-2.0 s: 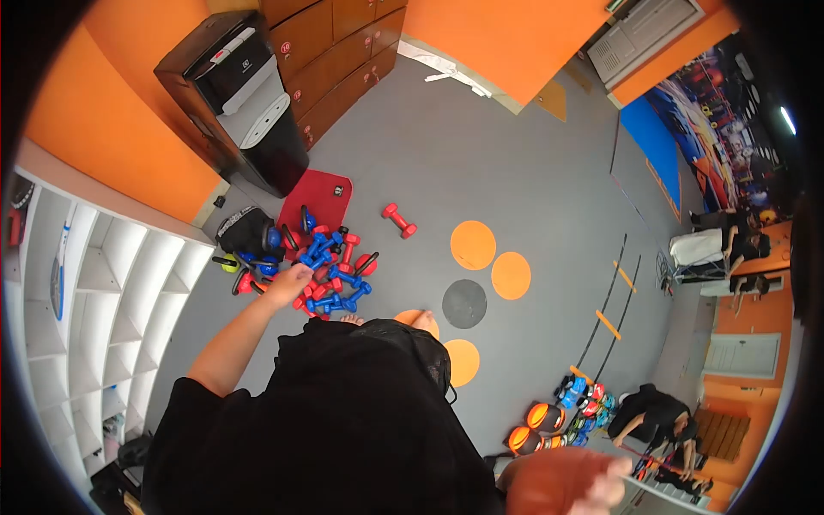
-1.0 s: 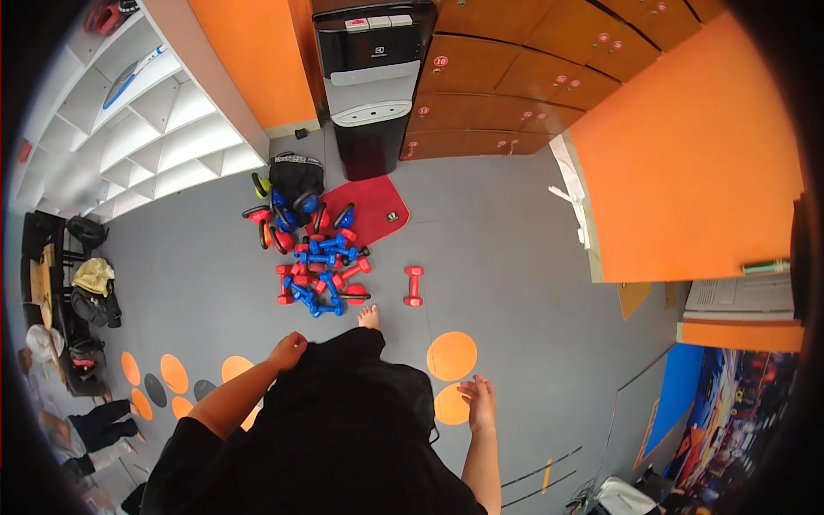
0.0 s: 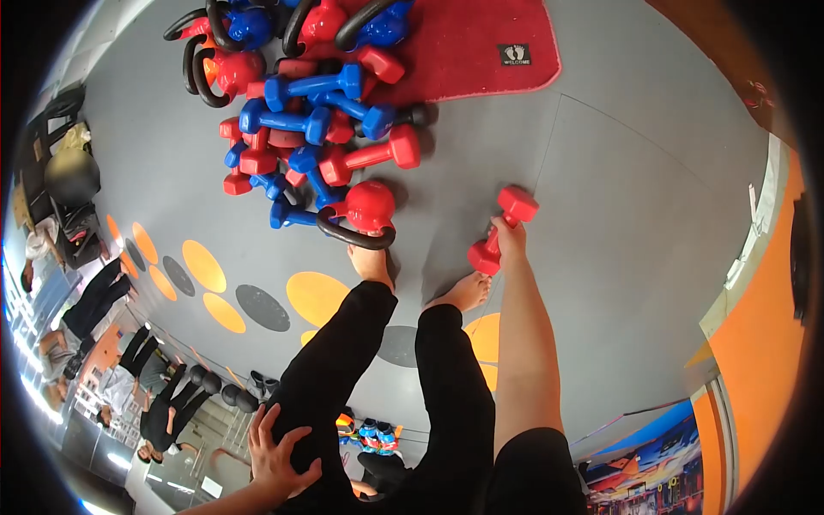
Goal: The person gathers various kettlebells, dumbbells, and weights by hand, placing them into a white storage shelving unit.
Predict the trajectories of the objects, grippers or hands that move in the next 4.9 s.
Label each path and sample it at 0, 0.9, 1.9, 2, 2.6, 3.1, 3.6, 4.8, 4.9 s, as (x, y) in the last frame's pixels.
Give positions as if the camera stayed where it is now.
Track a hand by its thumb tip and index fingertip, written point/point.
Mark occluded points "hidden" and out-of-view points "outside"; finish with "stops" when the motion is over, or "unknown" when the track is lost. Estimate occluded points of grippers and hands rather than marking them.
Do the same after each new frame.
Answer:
red dumbbell: (502, 230) (504, 252) (508, 252) (511, 250) (503, 255) outside outside outside outside
red dumbbell: (369, 156) (371, 154) (448, 215) (463, 215) (461, 218) (259, 424) outside (222, 492) (208, 482)
left hand: (316, 463)/(307, 435) (367, 174)/(362, 150) (457, 222)/(444, 218) (474, 222)/(459, 219) (479, 218)/(476, 219) (280, 440)/(269, 424) outside (210, 496)/(210, 494) (198, 487)/(198, 485)
right hand: (493, 218)/(499, 218) (511, 250)/(522, 249) (510, 256)/(510, 254) (512, 254)/(511, 252) (492, 246)/(488, 251) (545, 504)/(556, 498) outside outside outside

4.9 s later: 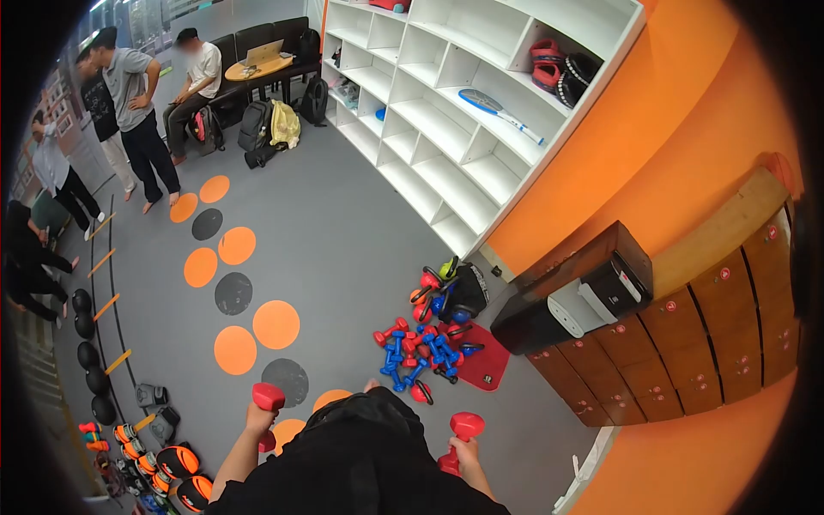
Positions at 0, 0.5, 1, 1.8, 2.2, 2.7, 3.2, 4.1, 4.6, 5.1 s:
red dumbbell: (460, 444) (455, 347) (430, 194) (431, 152) (427, 164) (429, 164) (428, 163) (424, 158) stops
red dumbbell: (265, 417) (264, 351) (282, 267) (329, 177) (345, 172) (334, 174) (343, 173) (350, 172) (393, 151) (437, 170)
left hand: (275, 410)/(274, 410) (289, 333)/(287, 330) (286, 274)/(283, 271) (334, 177)/(331, 177) (354, 173)/(349, 176) (342, 176)/(336, 179) (350, 175)/(345, 176) (356, 174)/(355, 175) (394, 145)/(389, 150) (349, 180)/(344, 182)
right hand: (450, 441)/(455, 436) (441, 345)/(445, 343) (425, 191)/(426, 188) (426, 150)/(428, 150) (425, 160)/(426, 162) (427, 155)/(428, 159) (424, 154)/(429, 158) (425, 150)/(429, 157) (390, 153)/(389, 160) (432, 169)/(436, 171)

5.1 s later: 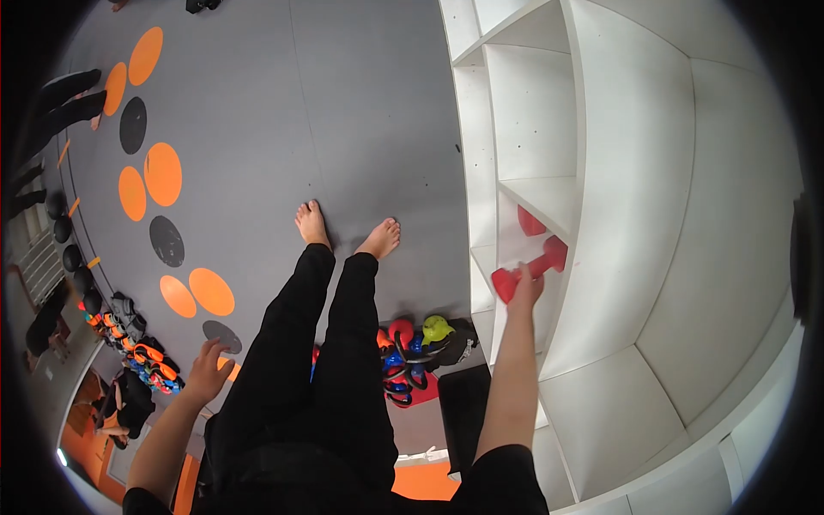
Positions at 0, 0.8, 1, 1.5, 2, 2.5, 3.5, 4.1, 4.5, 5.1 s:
red dumbbell: (529, 269) (533, 253) (532, 253) (531, 253) (534, 252) (539, 249) (557, 248) (557, 243) (543, 249) (543, 249)
left hand: (233, 366)/(227, 348) (234, 375)/(237, 370) (238, 377)/(241, 374) (234, 383)/(240, 381) (231, 383)/(237, 382) (227, 382)/(232, 381) (295, 318)/(293, 287) (302, 318)/(296, 288) (284, 325)/(273, 295) (152, 337)/(158, 328)
right hand: (521, 262)/(530, 261) (535, 239)/(555, 239) (531, 222)/(549, 216) (520, 205)/(546, 203) (504, 264)/(524, 251) (508, 255)/(529, 247) (550, 237)/(551, 238) (558, 230)/(554, 227) (446, 319)/(453, 309) (372, 473)/(376, 454)

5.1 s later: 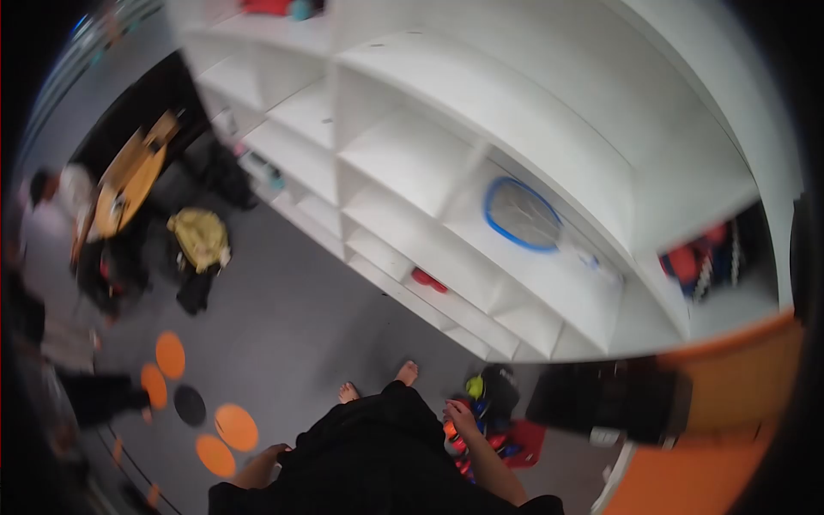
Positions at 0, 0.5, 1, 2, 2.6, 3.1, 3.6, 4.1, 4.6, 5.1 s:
left hand: (294, 445)/(295, 447) (328, 375)/(325, 373) (439, 477)/(441, 471) (450, 497)/(450, 489) outside outside outside outside outside outside
right hand: (448, 405)/(446, 401) (458, 491)/(455, 494) outside outside outside outside outside outside outside (631, 500)/(627, 499)

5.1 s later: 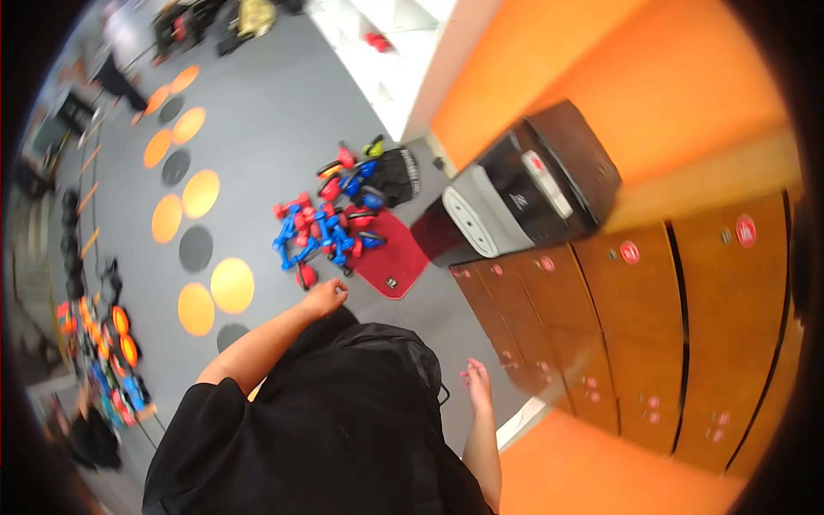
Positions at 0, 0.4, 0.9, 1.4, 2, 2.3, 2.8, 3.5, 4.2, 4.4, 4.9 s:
blue 2 kg dumbbell: (339, 236) (339, 236) (339, 236) (338, 232) (327, 265) (308, 296) (307, 368) (224, 344) (236, 346) (205, 359) (128, 372)
blue 2 kg dumbbell: (323, 228) (323, 228) (323, 228) (323, 228) (323, 228) (323, 228) (323, 227) (363, 185) (452, 287) (414, 299) (211, 309)
left hand: (345, 294)/(341, 289) (305, 308)/(299, 303) (323, 303)/(314, 299) (335, 297)/(330, 297) (324, 253)/(329, 257) (306, 284)/(306, 289) (307, 357)/(308, 361) (233, 331)/(229, 336) (249, 322)/(242, 333) (216, 341)/(210, 350) (130, 353)/(130, 368)
right hand: (471, 364)/(467, 361) (425, 300)/(422, 300) (349, 257)/(355, 250) (331, 234)/(339, 231) (324, 261)/(325, 255) (325, 230)/(332, 227) (321, 229)/(321, 229) (340, 194)/(350, 190) (417, 295)/(435, 290) (378, 304)/(395, 296) (192, 300)/(205, 305)

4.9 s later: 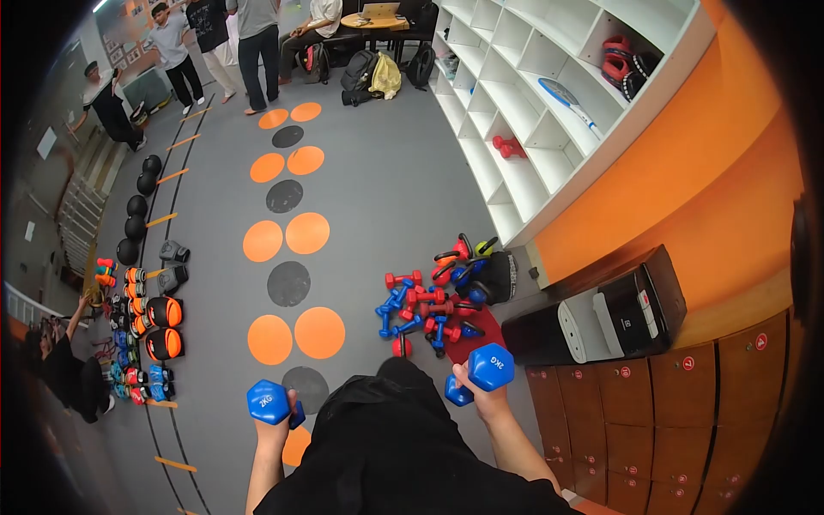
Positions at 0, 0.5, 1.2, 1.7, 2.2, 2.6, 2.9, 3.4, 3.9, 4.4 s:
blue 2 kg dumbbell: (277, 407) (247, 282) (265, 129) (363, 83) (457, 75) (490, 110) (494, 140) (487, 152) (476, 165) (470, 167)
blue 2 kg dumbbell: (479, 376) (433, 213) (406, 98) (464, 114) (506, 110) (506, 131) (493, 175) (486, 189) (502, 212) hidden
left hand: (293, 389)/(287, 404) (258, 273)/(253, 278) (277, 125)/(272, 126) (375, 80)/(369, 79) (463, 78)/(459, 77) (487, 114)/(484, 115) (493, 149)/(489, 152) (487, 160)/(483, 162) (475, 169)/(471, 170) (470, 171)/(464, 172)
right hand: (455, 365)/(467, 371) (412, 204)/(426, 214) (394, 94)/(400, 98) (459, 108)/(463, 112) (503, 105)/(505, 111) (501, 126)/(504, 131) (486, 172)/(489, 174) (486, 185)/(485, 186) (503, 206)/(503, 208) (499, 199)/(499, 202)

